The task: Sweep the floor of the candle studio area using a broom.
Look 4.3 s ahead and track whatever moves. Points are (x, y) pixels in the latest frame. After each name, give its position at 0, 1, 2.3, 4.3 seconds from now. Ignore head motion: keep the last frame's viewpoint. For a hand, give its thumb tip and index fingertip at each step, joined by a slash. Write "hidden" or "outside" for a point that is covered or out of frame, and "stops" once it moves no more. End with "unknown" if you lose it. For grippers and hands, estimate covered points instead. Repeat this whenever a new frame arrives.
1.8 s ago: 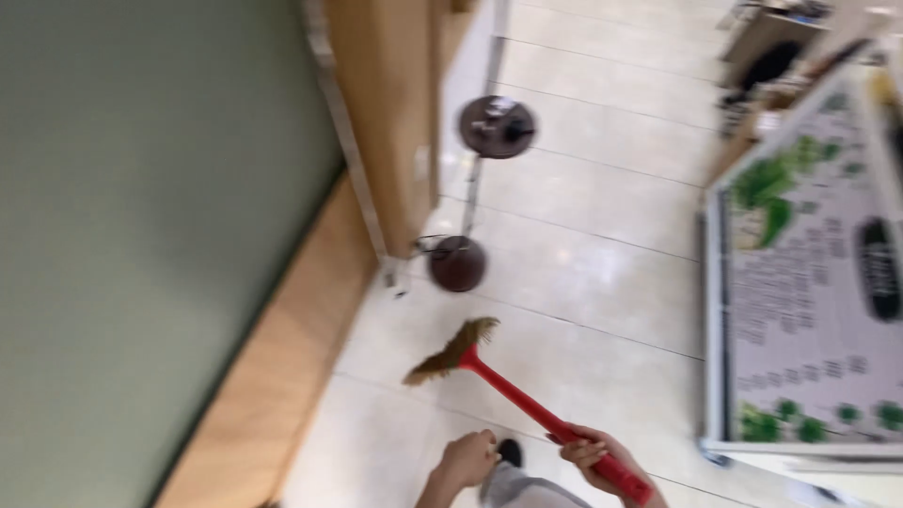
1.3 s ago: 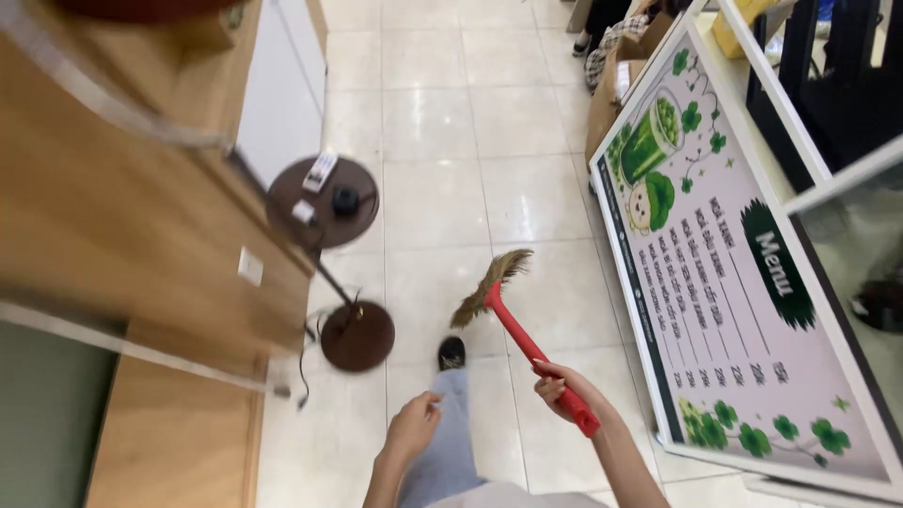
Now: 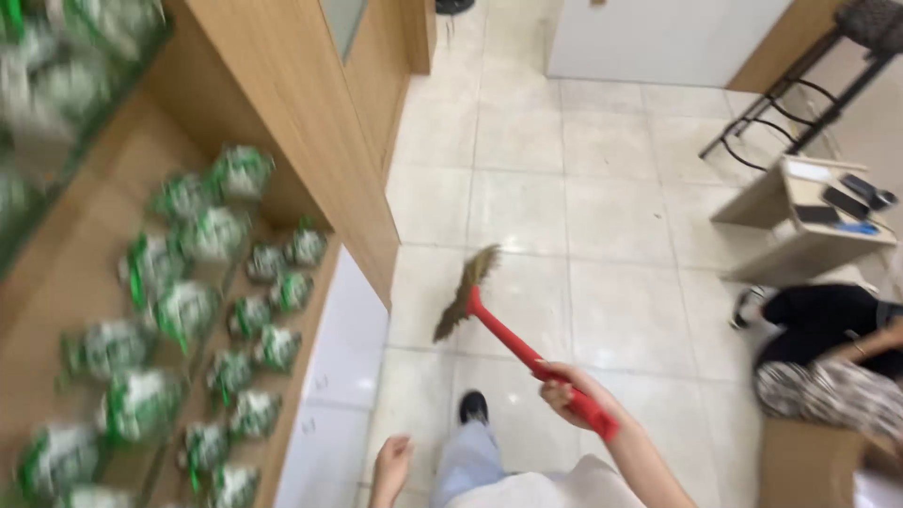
straw broom with red handle: (505, 334) outside outside outside
left hand: (411, 440)/(408, 433) (403, 104)/(411, 107) outside outside
right hand: (544, 362)/(541, 374) outside outside outside

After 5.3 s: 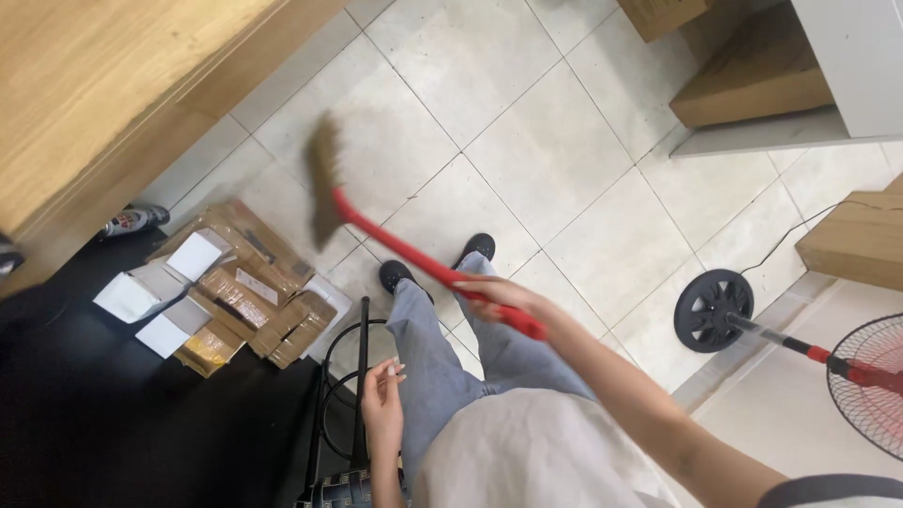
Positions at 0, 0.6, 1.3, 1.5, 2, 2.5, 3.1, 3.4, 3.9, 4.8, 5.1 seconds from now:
straw broom with red handle: (395, 244) (568, 226) (675, 202) (543, 141) (370, 51) (610, 115) (699, 85) outside outside (794, 28) (737, 81)
left hand: (390, 368)/(393, 360) (447, 316)/(446, 309) (447, 257)/(449, 252) (410, 227)/(413, 225) (329, 271)/(323, 260) (435, 187)/(430, 179) (529, 123)/(522, 116) (441, 155)/(438, 146) (436, 90)/(434, 85) (548, 25)/(551, 22) (531, 69)/(532, 59)
right hand: (462, 285)/(447, 279) (622, 281)/(608, 280) (730, 278)/(716, 268) (614, 218)/(594, 210) (392, 78)/(381, 81) (656, 178)/(642, 186) (761, 157)/(729, 158) outside (633, 27)/(616, 31) (780, 95)/(769, 93) (717, 136)/(709, 134)

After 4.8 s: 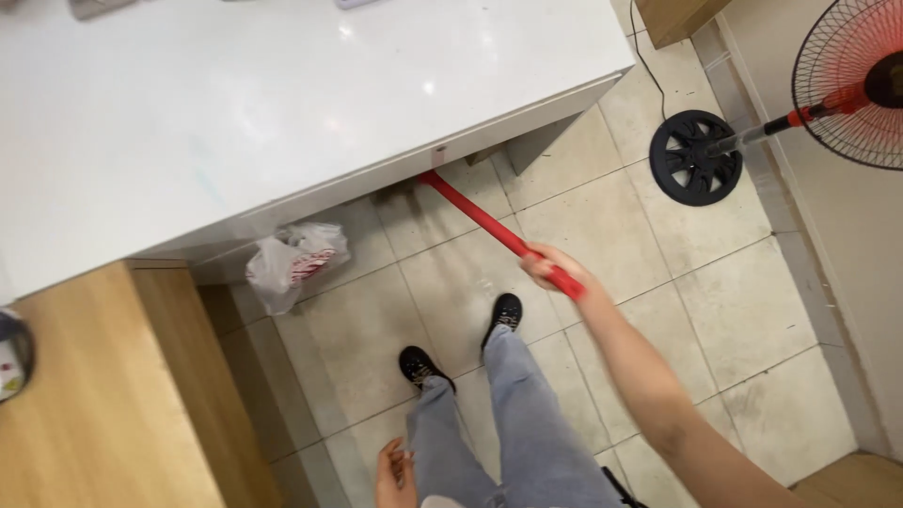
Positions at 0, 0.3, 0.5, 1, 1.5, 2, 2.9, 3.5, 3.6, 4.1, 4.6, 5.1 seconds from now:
straw broom with red handle: (473, 212) (493, 222) (553, 260) (609, 241) (630, 281) (682, 157) (708, 197) (612, 309) (614, 239) outside (736, 255) outside
left hand: (404, 460)/(399, 442) (431, 466)/(421, 450) (458, 435)/(449, 414) (526, 364)/(519, 346) (524, 348)/(518, 331) (505, 286)/(498, 276) (504, 178)/(505, 175) (512, 171)/(515, 167) (509, 163)/(514, 159) (495, 158)/(501, 156) (608, 151)/(602, 156) (582, 252)/(581, 249)
right hand: (530, 244)/(526, 253) (539, 256)/(534, 266) (610, 301)/(602, 307) (671, 294)/(655, 297) (694, 329)/(674, 325) (727, 186)/(715, 180) (760, 273)/(746, 277) (612, 321)/(610, 330) (605, 247)/(602, 256) (682, 31)/(677, 45) (751, 321)/(725, 315) outside

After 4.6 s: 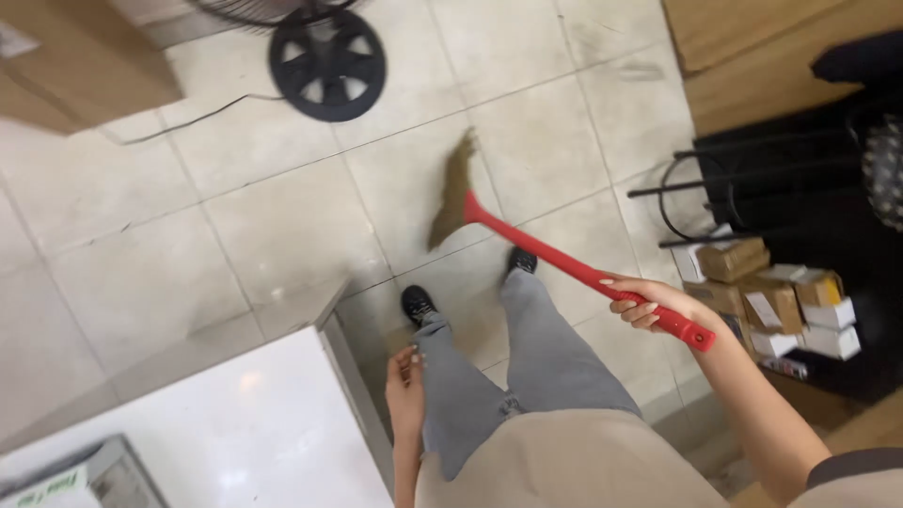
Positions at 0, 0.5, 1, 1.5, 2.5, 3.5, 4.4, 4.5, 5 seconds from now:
straw broom with red handle: (529, 243) (738, 132) (672, 160) (590, 240) (642, 323) (581, 287) (766, 108) (738, 102) (571, 85)
left hand: (414, 357)/(413, 349) (493, 338)/(486, 331) (513, 366)/(502, 363) (578, 345)/(569, 335) (603, 450)/(593, 438) (561, 433)/(552, 422) (622, 310)/(610, 306) (633, 297)/(622, 293) (604, 230)/(591, 228)
right hand: (611, 283)/(590, 276) (760, 166)/(759, 158) (672, 198)/(669, 194) (662, 278)/(635, 273) (694, 372)/(675, 352) (606, 319)/(598, 312) (764, 130)/(768, 134) (731, 119)/(737, 123) (637, 81)/(628, 93)

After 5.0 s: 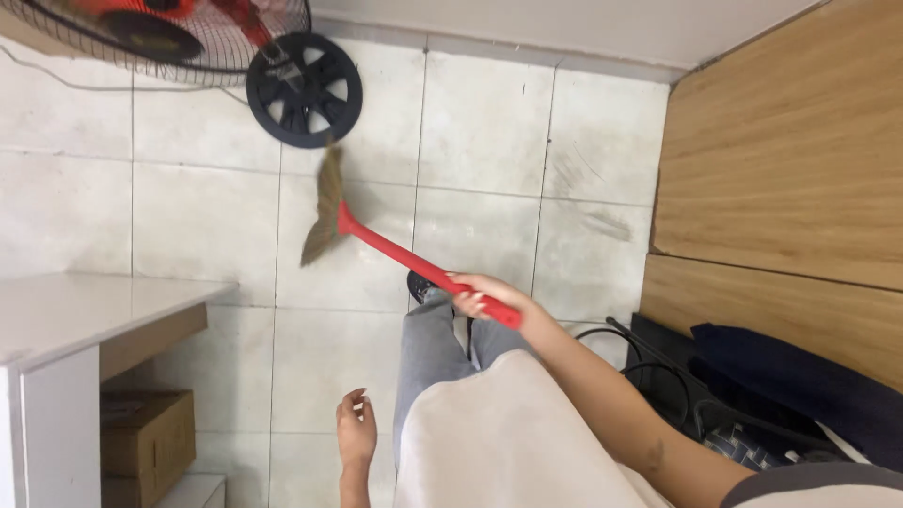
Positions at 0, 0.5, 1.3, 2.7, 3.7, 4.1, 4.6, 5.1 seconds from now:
straw broom with red handle: (392, 250) (674, 142) (462, 11) (432, 35) (482, 55) outside outside (349, 1)
left hand: (365, 398)/(362, 388) (404, 357)/(398, 353) (482, 318)/(473, 320) (424, 282)/(416, 277) (325, 261)/(323, 261) (308, 245)/(306, 245) unknown
right hand: (458, 278)/(450, 282) (716, 165)/(717, 174) (521, 0)/(513, 4) (492, 12)/(487, 24) (514, 54)/(518, 66) outside outside (430, 18)/(427, 12)

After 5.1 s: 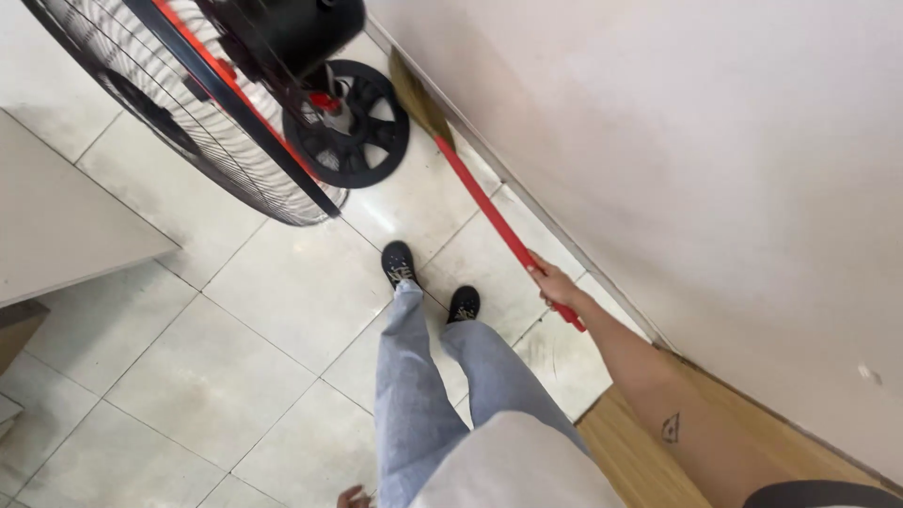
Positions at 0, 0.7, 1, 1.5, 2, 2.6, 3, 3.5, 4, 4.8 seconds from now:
straw broom with red handle: (474, 189) (505, 222) (502, 270) (495, 230) (517, 342) (530, 342) (549, 389) (453, 355) (149, 256) (156, 267)
left hand: (365, 483)/(357, 475) (389, 502)/(384, 491) (386, 503)/(382, 494) (374, 506)/(370, 491) (306, 486)/(304, 475) (291, 489)/(292, 477) (310, 495)/(310, 484) outside unknown
right hand: (528, 267)/(529, 249) (557, 290)/(556, 267) (556, 336)/(552, 303) (560, 285)/(545, 288) (553, 417)/(538, 405) (551, 416)/(542, 416) outside/(592, 479) (468, 407)/(469, 372) (221, 294)/(224, 292) (176, 282)/(183, 286)

